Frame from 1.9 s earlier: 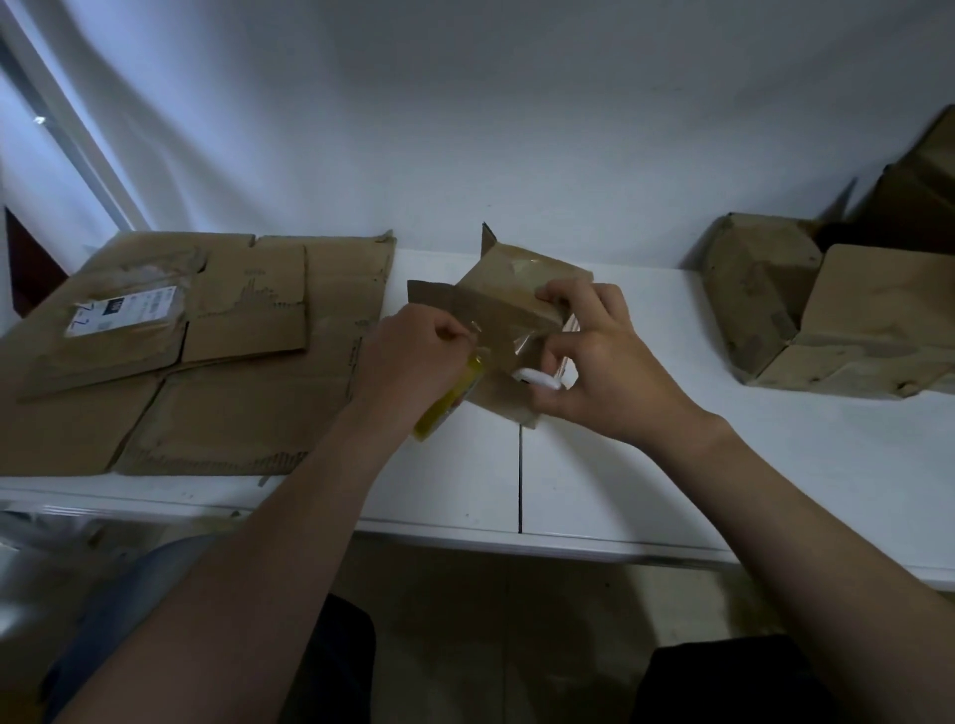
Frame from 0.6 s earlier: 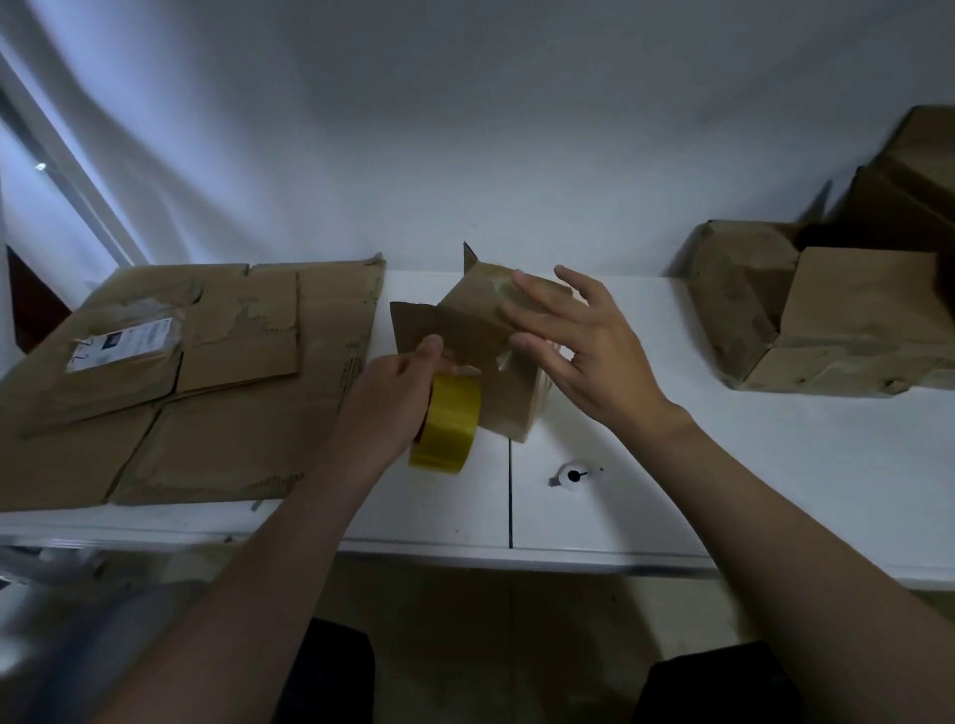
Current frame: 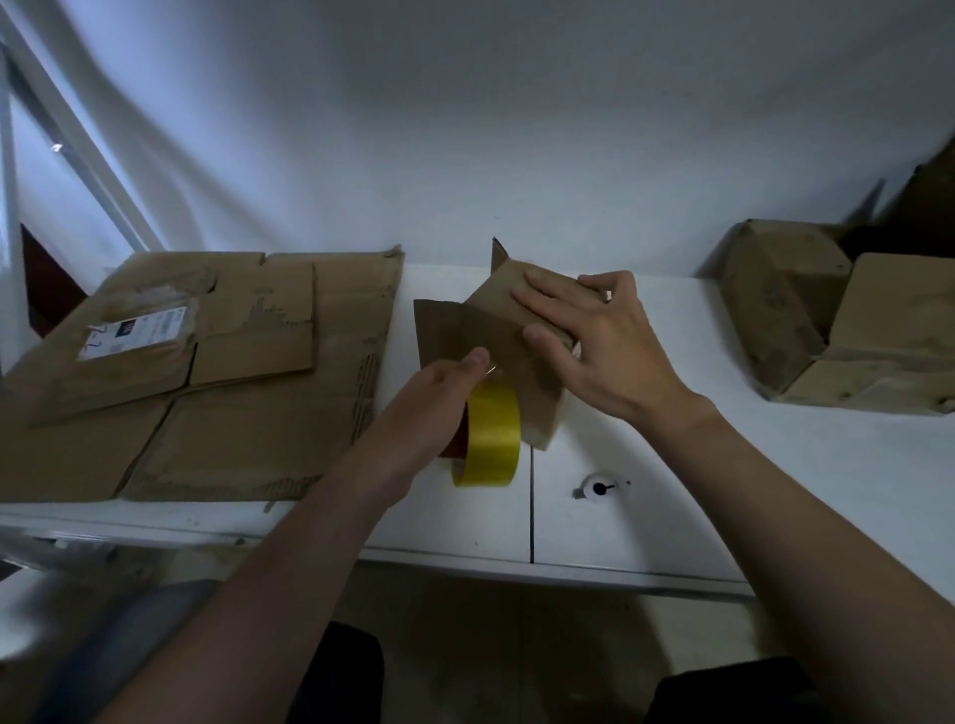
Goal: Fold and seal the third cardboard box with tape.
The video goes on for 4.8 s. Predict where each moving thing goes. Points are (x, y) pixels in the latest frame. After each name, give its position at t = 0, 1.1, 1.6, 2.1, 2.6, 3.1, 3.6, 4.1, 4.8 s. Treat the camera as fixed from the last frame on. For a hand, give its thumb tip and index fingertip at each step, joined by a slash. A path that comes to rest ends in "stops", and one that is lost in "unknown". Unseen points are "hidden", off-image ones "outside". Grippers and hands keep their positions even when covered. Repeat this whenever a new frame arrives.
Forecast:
small plain cardboard box: (510, 346) (544, 359) (547, 319) (562, 333) (670, 323) (697, 303) (698, 276) (706, 295) (706, 295)
yellow tape roll: (486, 434) (474, 347) (478, 354) (513, 369) (594, 375) (612, 341) (550, 372) (566, 333) (559, 366)
left hand: (489, 342)/(482, 371) (495, 311)/(463, 284) (514, 293)/(472, 297) (524, 312)/(507, 321) (606, 364)/(609, 336) (623, 332)/(635, 301) (551, 346)/(560, 324) (561, 295)/(573, 272) (567, 312)/(555, 296)
right hand: (525, 325)/(517, 287) (601, 273)/(584, 277) (586, 360)/(608, 291) (554, 394)/(592, 316) (666, 358)/(717, 319) (696, 310)/(755, 286) (656, 310)/(671, 289) (586, 276)/(587, 275) (581, 293)/(582, 302)

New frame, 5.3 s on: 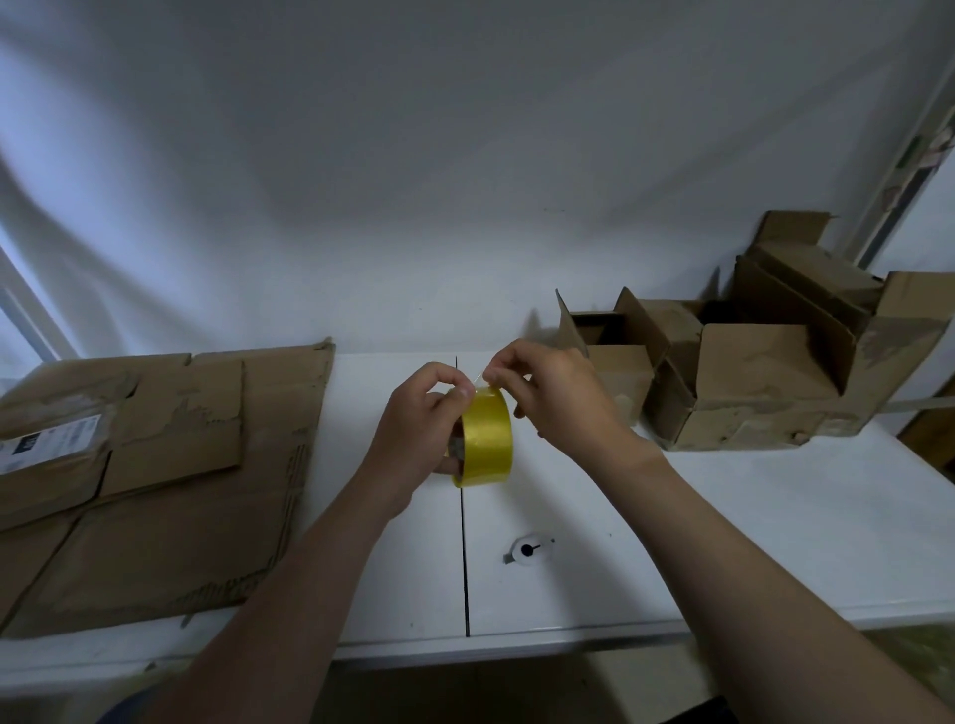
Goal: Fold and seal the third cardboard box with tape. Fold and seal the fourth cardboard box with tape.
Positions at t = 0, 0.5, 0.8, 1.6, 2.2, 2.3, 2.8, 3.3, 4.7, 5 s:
yellow tape roll: (482, 437) (472, 440) (451, 437) (390, 446) (364, 464) stops
cardboard box with white label: (116, 430) (116, 430) (116, 430) (116, 430) (116, 430) (116, 430) (143, 438) (155, 434) (300, 318) (467, 352)
left hand: (466, 384)/(472, 389) (454, 382)/(451, 384) (443, 399)/(414, 373) (400, 464)/(372, 429) (312, 479)/(310, 425) (248, 474)/(248, 420) (80, 523)/(81, 442) (48, 483)/(71, 452) outside (297, 287)/(302, 249)
right hand: (487, 369)/(488, 374) (470, 390)/(469, 388) (452, 384)/(453, 388) (406, 460)/(430, 414) (376, 462)/(400, 394) (337, 464)/(360, 398) (184, 489)/(195, 431) (172, 483)/(192, 429) (443, 366)/(497, 253) (632, 319)/(683, 257)

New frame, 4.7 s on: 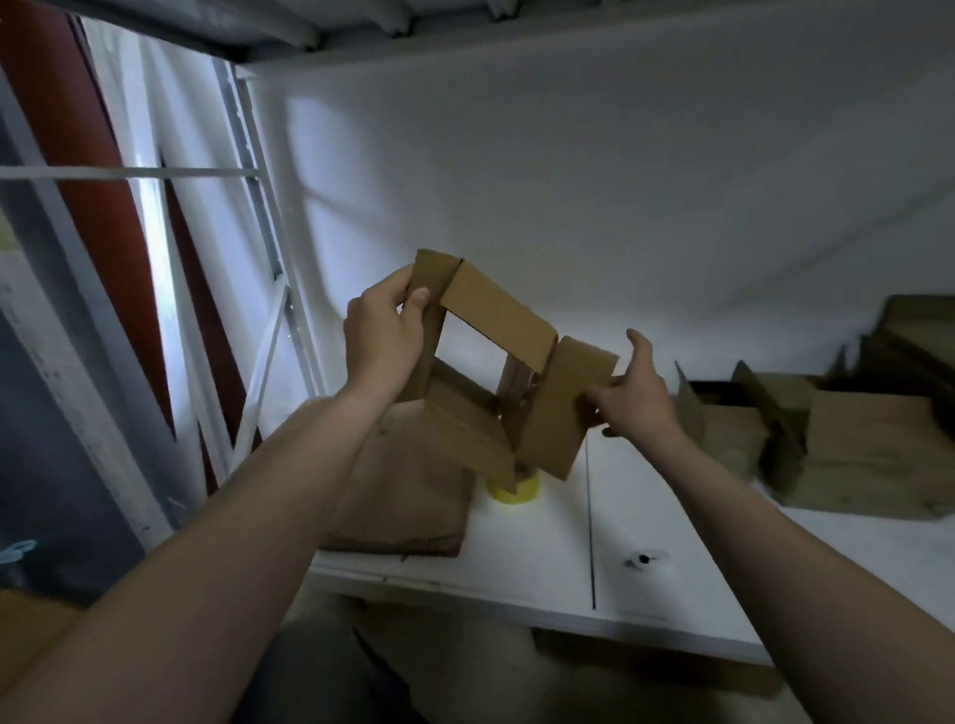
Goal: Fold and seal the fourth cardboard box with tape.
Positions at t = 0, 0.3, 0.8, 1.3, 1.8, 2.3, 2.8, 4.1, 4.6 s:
cardboard box with white label: (489, 370) (607, 397) (630, 433) (601, 430) (615, 433) (616, 422) (616, 416) (614, 398) (611, 399)
left hand: (417, 291)/(431, 282) (519, 345)/(521, 326) (558, 385)/(577, 388) (534, 394)/(563, 379) (546, 404)/(567, 383) (551, 403)/(574, 383) (557, 407)/(586, 387) (591, 393)/(595, 390) (542, 464)/(536, 451)
right hand: (592, 396)/(628, 330) (723, 373)/(758, 333) (729, 412)/(700, 393) (694, 421)/(658, 400) (654, 463)/(682, 393) (660, 488)/(680, 408) (649, 441)/(701, 376) (602, 436)/(619, 397) (587, 440)/(624, 393)

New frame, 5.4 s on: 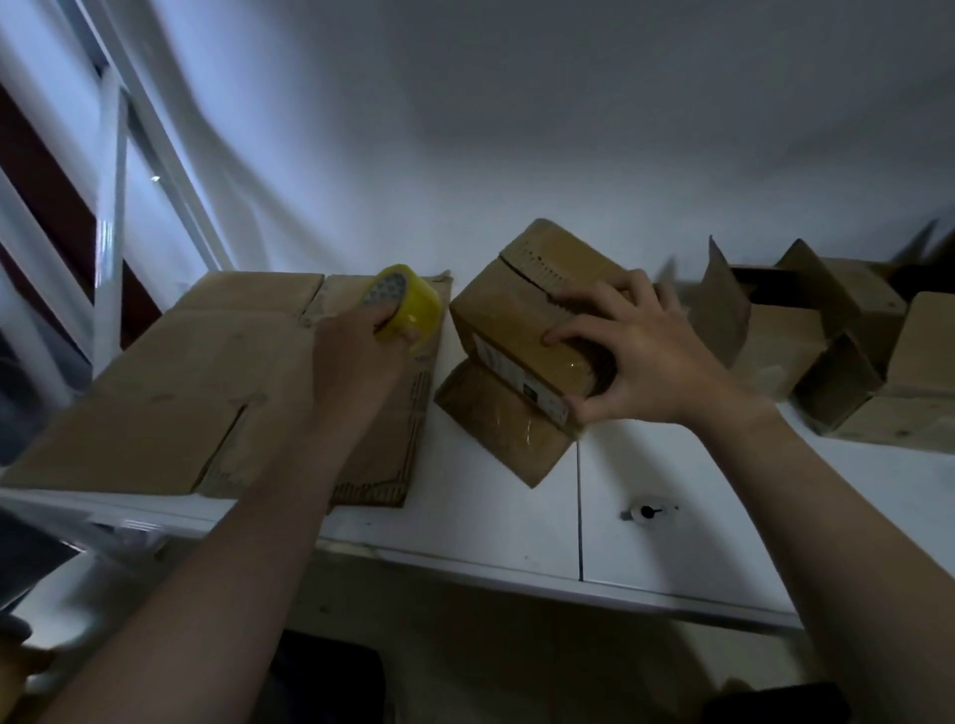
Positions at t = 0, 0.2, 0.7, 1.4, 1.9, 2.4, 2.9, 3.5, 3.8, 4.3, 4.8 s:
yellow tape roll: (401, 306) (420, 312) (456, 371) (593, 318) (573, 320) (584, 320) (592, 305) (596, 311) (654, 320) (671, 326) (690, 338)
cardboard box with white label: (534, 340) (517, 384) (551, 429) (569, 436) stops
left hand: (414, 323)/(410, 307) (431, 327)/(424, 304) (459, 388)/(456, 383) (577, 314)/(588, 303) (549, 302)/(537, 298) (545, 310)/(546, 305) (518, 270)/(523, 276) (503, 294)/(506, 302) (504, 287)/(488, 289) (482, 301)/(477, 313) (456, 313)/(453, 329)
right hand: (559, 406)/(546, 341) (573, 427)/(548, 364) (606, 454)/(555, 407) (615, 368)/(636, 300) (601, 305)/(589, 281) (596, 286)/(588, 275) (583, 303)/(583, 320) (604, 325)/(583, 277) (657, 323)/(635, 269) (670, 334)/(658, 283) (682, 347)/(673, 316)

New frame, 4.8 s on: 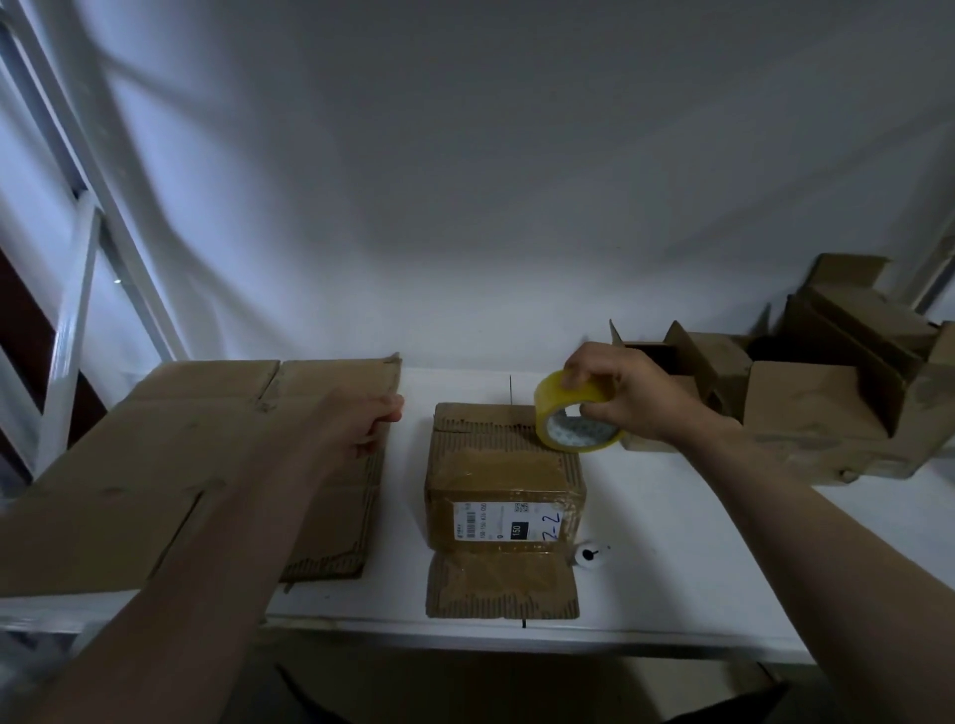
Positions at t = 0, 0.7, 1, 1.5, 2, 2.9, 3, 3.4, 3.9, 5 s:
yellow tape roll: (577, 411) (562, 430) (554, 430) (550, 433) (554, 434) (566, 428) (579, 427) (626, 450) (624, 467) (556, 489)
cardboard box with white label: (504, 490) (504, 490) (504, 490) (504, 490) (494, 497) (526, 494) (526, 496) (530, 497) (528, 497) (498, 433)
left hand: (403, 397)/(401, 410) (398, 453)/(397, 465) (414, 468)/(416, 472) (427, 470)/(430, 480) (417, 424)/(418, 420) (502, 464)/(470, 413) (503, 465)/(472, 415) (501, 465)/(473, 412) (500, 465)/(471, 414) (505, 455)/(525, 426)
right hand: (582, 415)/(571, 392) (580, 424)/(534, 406) (574, 425)/(529, 408) (585, 431)/(529, 411) (585, 431)/(532, 408) (586, 434)/(561, 401) (590, 428)/(563, 404) (634, 449)/(595, 439) (636, 467)/(594, 454) (542, 487)/(536, 440)

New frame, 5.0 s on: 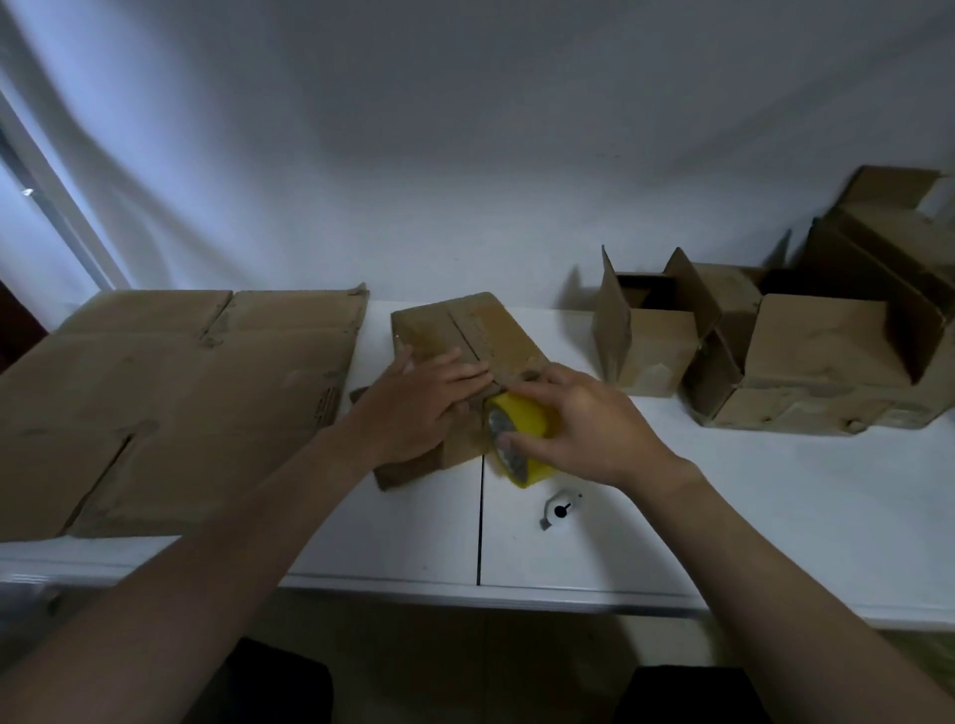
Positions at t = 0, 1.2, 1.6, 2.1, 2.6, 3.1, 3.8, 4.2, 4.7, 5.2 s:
yellow tape roll: (519, 439) (429, 444) (417, 506) (432, 487) (424, 495) (426, 486) (430, 489) stops
small white cutter: (561, 509) (561, 509) (561, 509) (561, 509) (561, 509) (561, 509) (561, 510) (569, 487) (440, 405) (440, 416)
cardboard box with white label: (455, 373) (443, 373) (438, 376) (439, 370) (441, 371) (439, 367) (447, 370) (447, 370) (441, 363) (440, 360)
left hand: (466, 398)/(491, 365) (431, 421)/(413, 409) (439, 444)/(431, 441) (439, 432)/(443, 434) (436, 443)/(435, 445) (433, 434)/(431, 434) stops
right hand: (501, 436)/(500, 382) (434, 385)/(433, 376) (435, 383)/(433, 379) (435, 408)/(444, 382) (439, 414)/(445, 376) (436, 409)/(439, 361) (559, 509)/(562, 497) (564, 500)/(577, 483) (428, 409)/(438, 397) (430, 419)/(441, 411)

